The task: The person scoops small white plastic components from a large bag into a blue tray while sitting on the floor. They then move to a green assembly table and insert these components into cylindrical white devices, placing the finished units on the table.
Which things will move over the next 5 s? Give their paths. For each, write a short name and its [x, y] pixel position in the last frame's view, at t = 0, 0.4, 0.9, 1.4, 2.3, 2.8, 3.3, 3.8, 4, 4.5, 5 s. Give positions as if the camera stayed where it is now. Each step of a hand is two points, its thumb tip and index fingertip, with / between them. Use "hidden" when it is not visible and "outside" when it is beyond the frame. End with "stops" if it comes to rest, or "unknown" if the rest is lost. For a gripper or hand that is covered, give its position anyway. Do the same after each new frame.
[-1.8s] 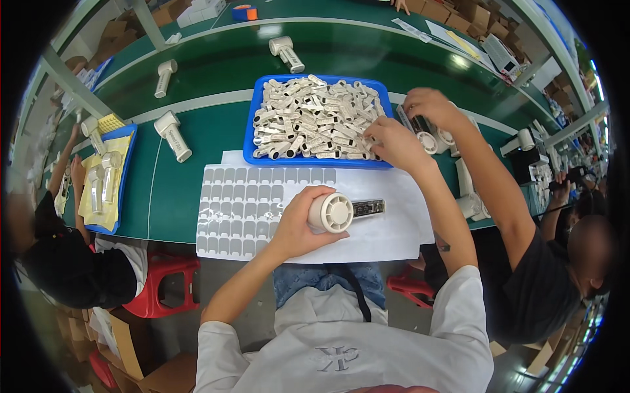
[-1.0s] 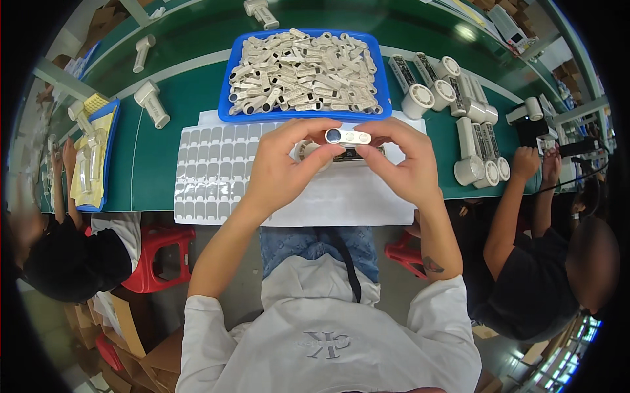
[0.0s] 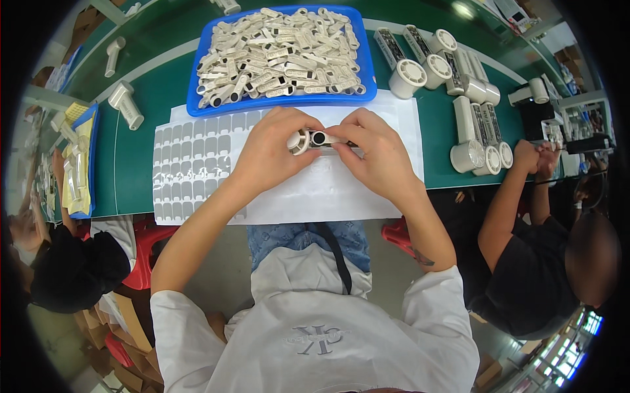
white handheld fan body: [320, 143] [303, 148] [305, 169] [311, 161] [156, 185] [164, 168] [182, 157] [268, 138] [297, 146] [328, 160] [330, 159]
small white plastic cover with black circle: [328, 139] [311, 144] [308, 169] [315, 159] hidden hidden hidden hidden hidden hidden hidden
gray sticker: hidden hidden hidden hidden hidden [221, 192] [266, 179] [354, 161] [358, 166] [346, 165] [336, 165]
left hand: [312, 154]/[318, 129] [300, 157]/[310, 134] [299, 176]/[293, 157] [312, 172]/[295, 156] [125, 178]/[140, 157] [127, 155]/[148, 135] [166, 137]/[172, 118] [297, 141]/[290, 125] [330, 156]/[317, 137] [348, 177]/[343, 152] [358, 175]/[348, 150]
right hand: [343, 147]/[334, 134] [326, 152]/[323, 142] [316, 181]/[314, 158] [312, 174]/[308, 148] [247, 215]/[244, 202] [240, 210]/[235, 206] [270, 188]/[275, 178] [362, 168]/[382, 122] [361, 173]/[381, 130] [353, 170]/[366, 126] [343, 170]/[353, 129]

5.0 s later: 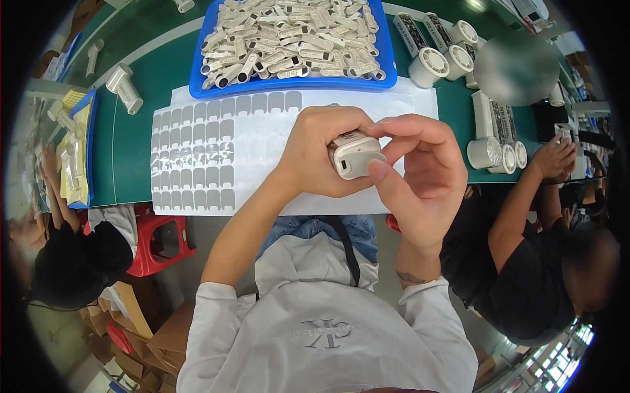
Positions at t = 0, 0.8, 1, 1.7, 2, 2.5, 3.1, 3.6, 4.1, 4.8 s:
white handheld fan body: [354, 154] [354, 154] [354, 155] [354, 155] [351, 157] [298, 48] outside outside stops
gray sticker: [363, 163] [363, 164] [363, 163] [364, 160] [361, 159] [279, 45] hidden hidden hidden hidden
white handheld fan body: [421, 54] [421, 54] [421, 54] [421, 54] [421, 54] [421, 54] [421, 54] [423, 57] [343, 53] [326, 132]
left hand: [380, 170]/[370, 143] [380, 172]/[371, 142] [381, 172]/[372, 142] [376, 169]/[372, 141] [369, 170]/[365, 146] [322, 69]/[324, 44] outside [397, 43]/[414, 40] [314, 116]/[316, 12] [325, 144]/[338, 85]

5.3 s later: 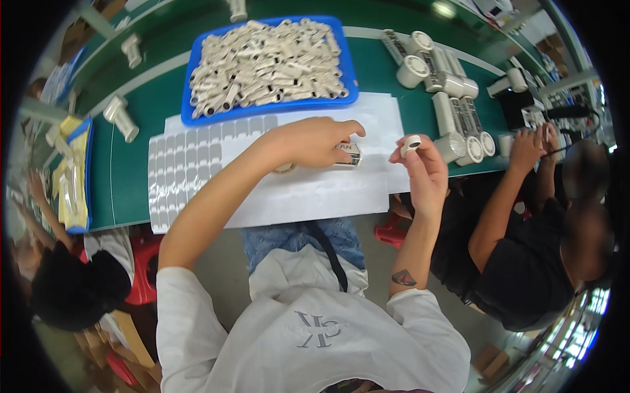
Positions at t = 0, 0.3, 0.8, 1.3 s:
white handheld fan body: [330, 157] [329, 147] [312, 140] [304, 137]
small white plastic cover with black circle: [411, 145] [381, 145] [316, 131] [317, 131]
left hand: [347, 159]/[359, 141] [343, 141]/[348, 131] [304, 155]/[308, 126] [304, 146]/[305, 125]
right hand: [408, 152]/[403, 140] [384, 156]/[382, 135] [330, 134]/[325, 125] [328, 137]/[323, 127]

